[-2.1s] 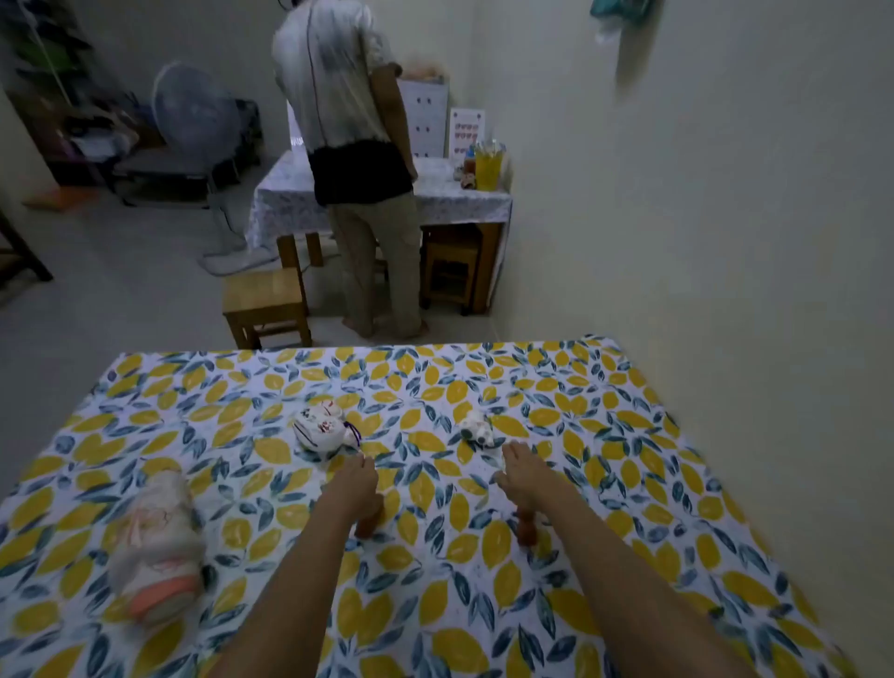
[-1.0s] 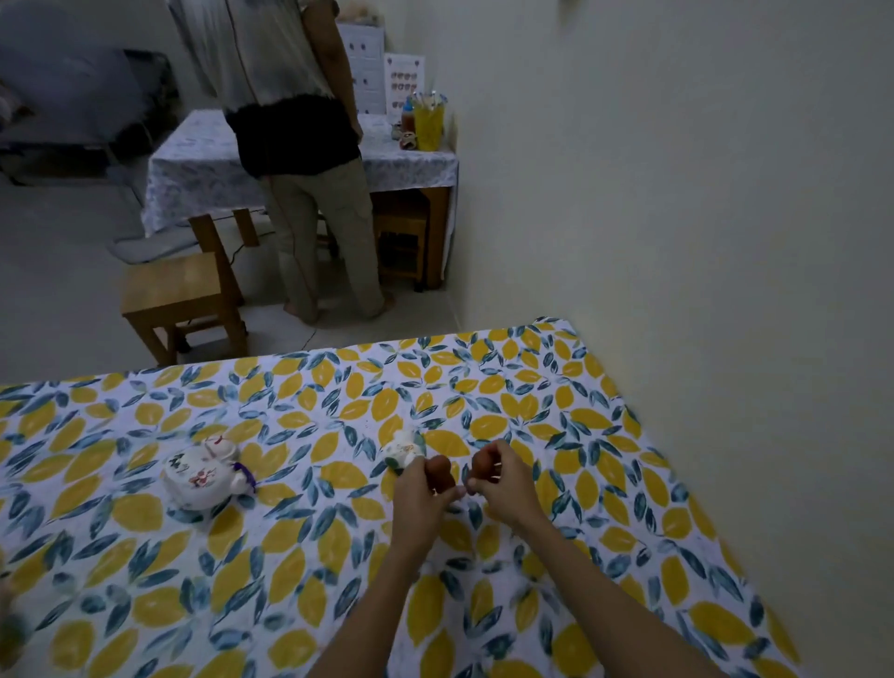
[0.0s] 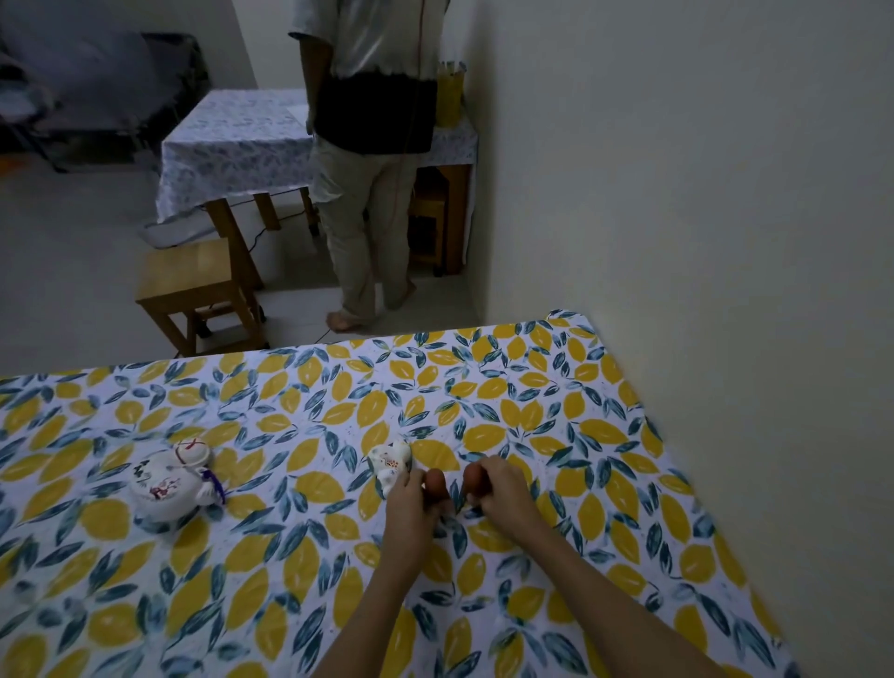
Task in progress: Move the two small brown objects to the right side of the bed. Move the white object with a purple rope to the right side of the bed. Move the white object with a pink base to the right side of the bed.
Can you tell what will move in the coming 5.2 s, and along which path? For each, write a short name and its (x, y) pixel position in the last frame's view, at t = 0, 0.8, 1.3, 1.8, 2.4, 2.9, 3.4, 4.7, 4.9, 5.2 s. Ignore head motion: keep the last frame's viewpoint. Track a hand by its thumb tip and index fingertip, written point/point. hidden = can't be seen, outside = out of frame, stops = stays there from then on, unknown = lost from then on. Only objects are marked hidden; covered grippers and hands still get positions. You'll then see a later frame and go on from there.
white cat figurine with purple rope: (172, 484) (172, 484) (172, 484) (183, 485) (241, 489) (287, 498) (282, 503) stops
tall white cat figurine with pink base: outside outside outside outside outside outside outside (64, 520) (127, 476) (141, 475)
small white figurine: (390, 463) (390, 463) hidden hidden (348, 490) (364, 499) hidden (377, 499) stops
left hand: (431, 500)/(430, 495) (439, 505)/(423, 479) (286, 462)/(259, 429) (197, 456)/(171, 459) (247, 482)/(237, 478) (283, 497)/(261, 487) (227, 500)/(196, 468) outside/(0, 512) (63, 516)/(57, 474) (91, 527)/(76, 481)
right hand: (484, 493)/(482, 488) (454, 503)/(475, 451) (362, 442)/(383, 409) (357, 468)/(380, 436) (368, 483)/(351, 474) (393, 490)/(372, 489) (309, 479)/(339, 420) outside/(33, 517) (63, 517)/(125, 461) (94, 534)/(143, 464)

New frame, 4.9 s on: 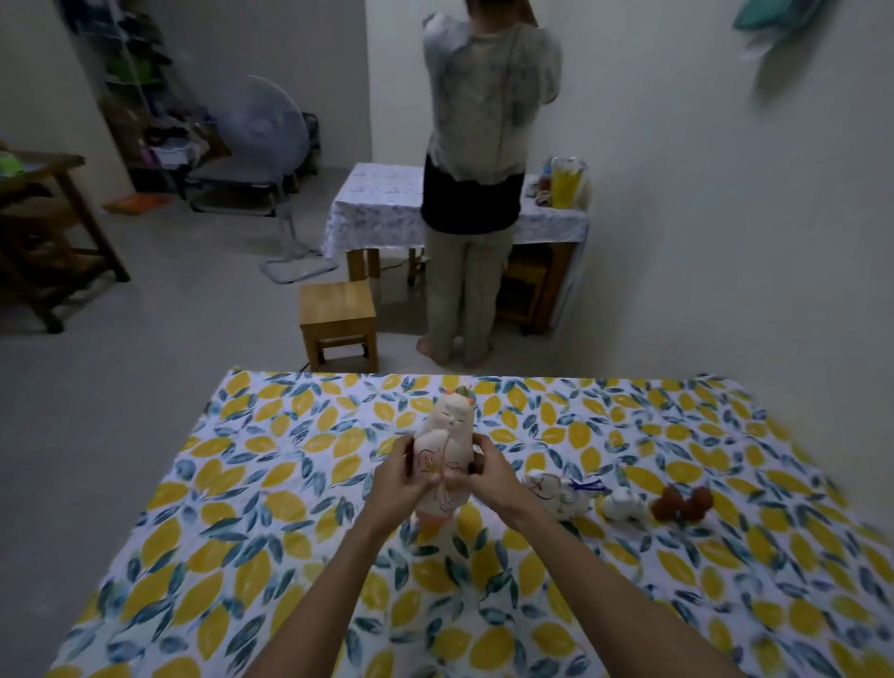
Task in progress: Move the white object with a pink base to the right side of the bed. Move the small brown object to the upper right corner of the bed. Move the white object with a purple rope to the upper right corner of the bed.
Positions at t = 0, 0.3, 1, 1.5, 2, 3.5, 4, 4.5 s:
small brown figurine: (666, 505) (666, 505) (666, 505) (671, 503) (677, 502) outside outside outside
small brown figurine: (696, 505) (696, 505) (696, 505) hidden hidden outside outside outside
small white figurine: (622, 506) (622, 506) (622, 506) (622, 506) (622, 506) (622, 506) (622, 506) (699, 507)
left hand: (440, 474)/(428, 443) (443, 488)/(424, 452) (478, 473)/(435, 427) (659, 513)/(632, 462) (676, 511)/(663, 494) outside (752, 487)/(727, 437) (560, 501)/(544, 455)
right hand: (441, 475)/(459, 442) (449, 494)/(464, 447) (527, 471)/(530, 431) (691, 512)/(696, 469) (702, 516)/(683, 480) outside (799, 498)/(811, 465) (620, 500)/(619, 461)

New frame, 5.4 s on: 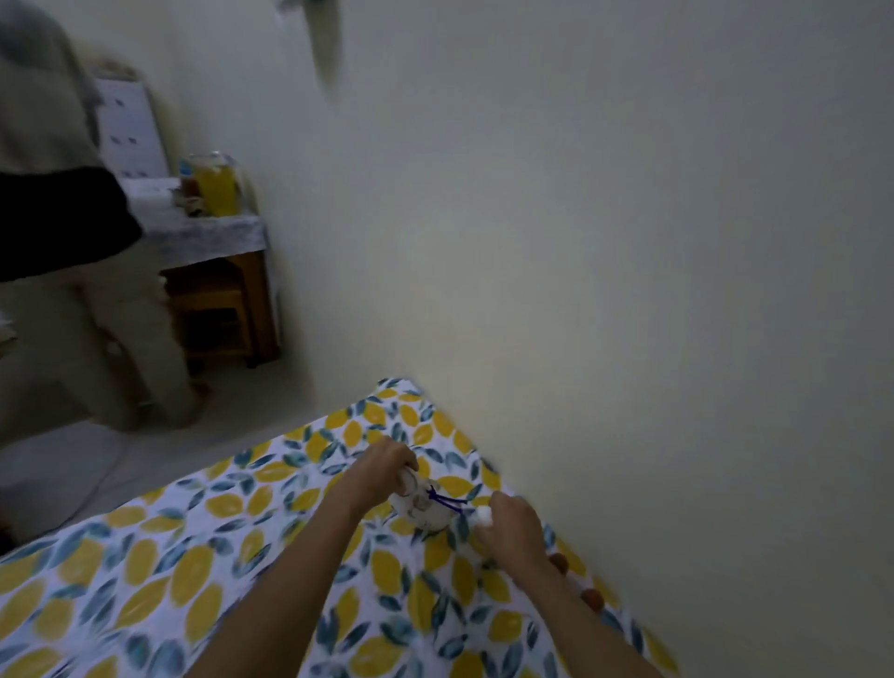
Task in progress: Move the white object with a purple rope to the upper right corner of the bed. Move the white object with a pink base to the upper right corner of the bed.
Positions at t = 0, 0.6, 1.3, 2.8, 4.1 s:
white cat figurine with purple rope: (423, 503) (475, 485) stops
tall white cat figurine with pink base: hidden hidden hidden outside (431, 409)
small white figurine: (482, 519) (506, 524) hidden hidden (506, 512)
left hand: (398, 463)/(411, 461) (452, 448)/(466, 455) (442, 460)/(432, 410) outside (409, 422)/(417, 380)
right hand: (482, 519)/(493, 520) (503, 524)/(507, 521) (475, 486)/(496, 445) outside (422, 397)/(445, 395)

